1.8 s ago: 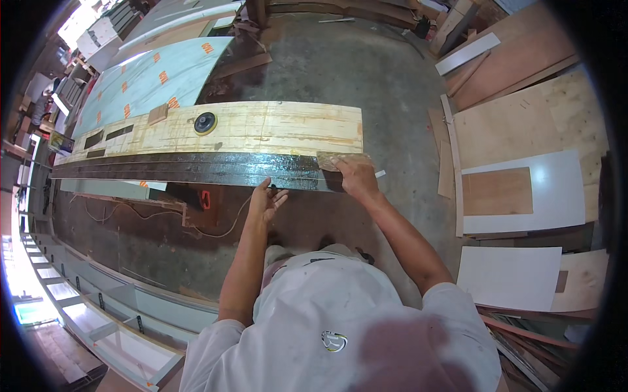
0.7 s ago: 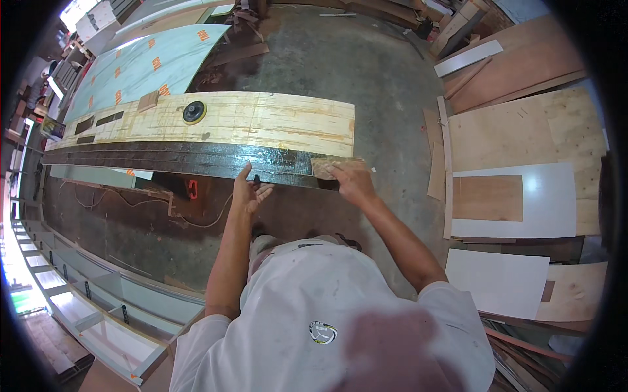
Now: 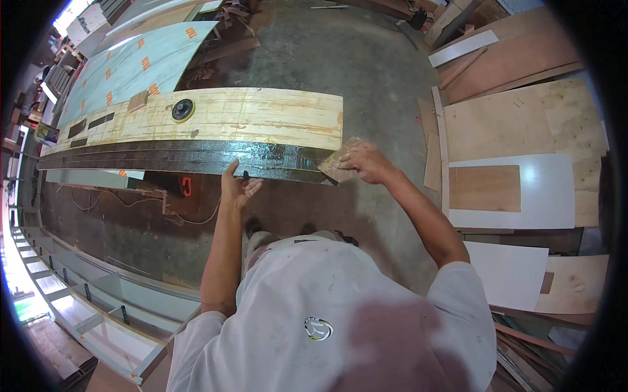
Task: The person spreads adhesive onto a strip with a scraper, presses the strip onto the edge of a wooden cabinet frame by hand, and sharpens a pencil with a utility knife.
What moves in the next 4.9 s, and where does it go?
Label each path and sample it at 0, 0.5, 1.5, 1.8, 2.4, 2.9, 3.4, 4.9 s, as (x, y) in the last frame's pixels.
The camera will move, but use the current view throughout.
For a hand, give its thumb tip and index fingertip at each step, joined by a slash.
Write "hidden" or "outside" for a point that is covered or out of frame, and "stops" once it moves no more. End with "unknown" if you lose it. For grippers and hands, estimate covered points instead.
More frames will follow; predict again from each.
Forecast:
glue-stained flat scraper: (339, 163) (324, 168) (326, 158) (318, 157) (259, 144) (268, 165) (309, 162) (323, 169)
left hand: (235, 159)/(250, 174) (233, 158)/(249, 175) (228, 160)/(245, 177) (210, 162)/(229, 178) (183, 162)/(205, 175) (180, 161)/(203, 173) (178, 158)/(200, 173) (170, 158)/(197, 172)
right hand: (353, 168)/(341, 164) (341, 175)/(327, 170) (336, 165)/(324, 156) (330, 169)/(325, 161) (259, 152)/(266, 151) (280, 175)/(273, 168) (320, 179)/(313, 167) (340, 181)/(329, 171)

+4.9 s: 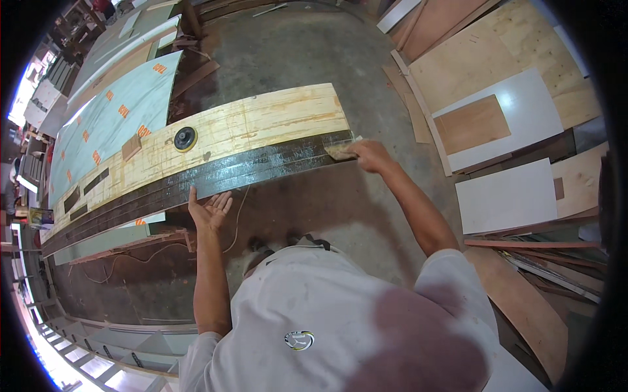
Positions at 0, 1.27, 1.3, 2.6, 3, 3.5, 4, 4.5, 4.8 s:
glue-stained flat scraper: (341, 150) (255, 159) (256, 165) (225, 184) (198, 180) (181, 215) (177, 180) (131, 207) (173, 186)
left hand: (191, 185)/(220, 193) (165, 196)/(194, 202) (165, 197)/(194, 202) (163, 199)/(192, 204) (160, 205)/(187, 209) (146, 231)/(170, 230) (148, 263)/(168, 263) (159, 281)/(175, 282) (170, 288)/(180, 294)
right hand: (360, 155)/(347, 150) (269, 166)/(259, 159) (270, 170)/(260, 162) (237, 191)/(230, 184) (210, 189)/(202, 180) (191, 218)/(188, 213) (179, 193)/(182, 185) (139, 203)/(135, 204) (180, 187)/(174, 195)

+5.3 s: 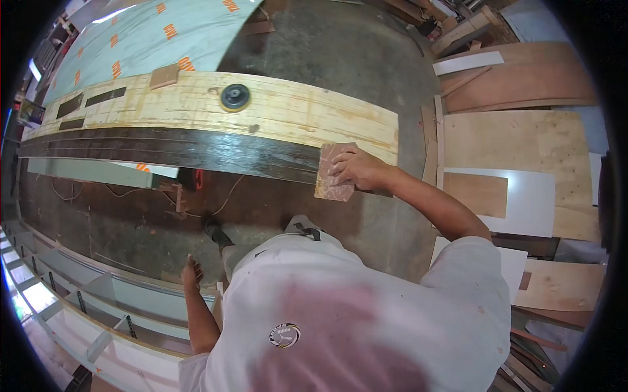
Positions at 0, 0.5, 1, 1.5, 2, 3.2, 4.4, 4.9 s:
glue-stained flat scraper: (336, 171) (399, 189) (385, 191) (183, 246) (126, 272) (35, 238) hidden hidden
left hand: (188, 255)/(195, 260) (218, 268)/(217, 272) (232, 282)/(234, 288) (227, 307)/(233, 309) (206, 312)/(211, 313) (37, 250)/(41, 245) unknown
right hand: (347, 184)/(334, 184) (406, 200)/(397, 197) (396, 192)/(389, 188) (193, 250)/(188, 246) (117, 265)/(116, 260) (32, 235)/(38, 237) unknown

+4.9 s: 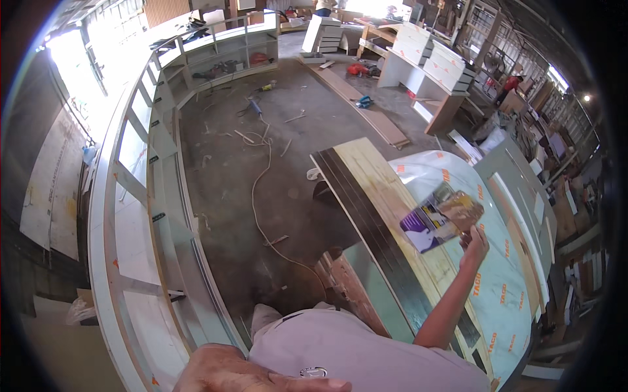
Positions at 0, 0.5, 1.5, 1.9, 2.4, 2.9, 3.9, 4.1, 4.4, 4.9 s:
glue-stained flat scraper: (461, 213) (448, 202) hidden hidden hidden hidden hidden hidden hidden hidden
left hand: outside (54, 206)/(53, 159) (145, 77)/(164, 66) (188, 164)/(187, 172) (189, 188)/(188, 195) (187, 113)/(187, 119) (178, 101)/(177, 105) (171, 82)/(170, 85) (162, 60)/(161, 61) (154, 55)/(154, 53)
right hand: (474, 227)/(472, 226) (457, 200)/(461, 199) (288, 226)/(292, 225) (262, 155)/(264, 161) (252, 157)/(257, 161) (247, 121)/(246, 122) (216, 79)/(217, 80) (223, 95)/(226, 96) (230, 94)/(233, 95) (218, 87)/(221, 89)

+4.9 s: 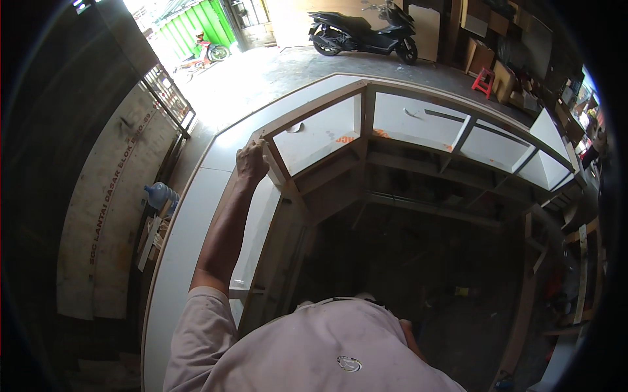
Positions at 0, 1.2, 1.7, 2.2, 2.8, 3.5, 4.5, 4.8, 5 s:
left hand: (264, 155)/(266, 143) (257, 178)/(249, 178) (318, 136)/(307, 123) (307, 120)/(299, 102) (317, 116)/(316, 95) (486, 168)/(545, 256) (588, 178)/(595, 210) (587, 153)/(593, 163) (579, 145)/(584, 162)
right hand: (392, 322)/(394, 324) (400, 278)/(405, 277) (417, 247)/(415, 259) (391, 312)/(396, 313) (366, 315)/(368, 318) (354, 337)/(359, 338) (426, 334)/(425, 337) (481, 290)/(479, 293) (520, 228)/(518, 229)

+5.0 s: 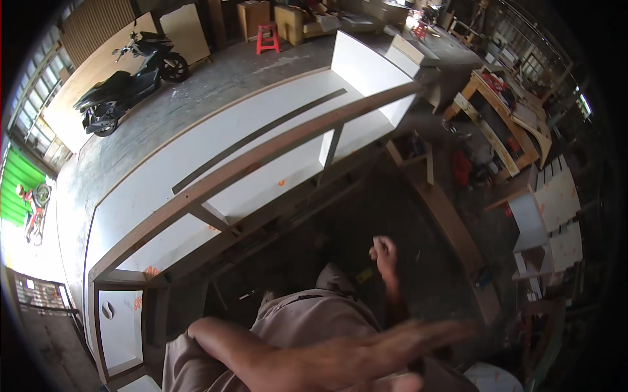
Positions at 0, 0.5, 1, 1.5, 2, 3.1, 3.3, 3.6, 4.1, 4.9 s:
short laminate edging strip: (259, 133) (259, 133) (259, 133) (264, 142) (247, 117) outside outside outside outside (241, 386)
left hand: outside/(461, 336) (277, 262)/(269, 266) (319, 295)/(325, 299) (335, 297)/(342, 300) (279, 287)/(284, 289) outside outside outside outside outside/(222, 374)
right hand: (379, 243)/(376, 244) (345, 73)/(346, 75) (291, 122)/(284, 115) (291, 133)/(285, 124) (274, 106)/(268, 101) (306, 342)/(288, 329) (271, 357)/(260, 350) outside unknown

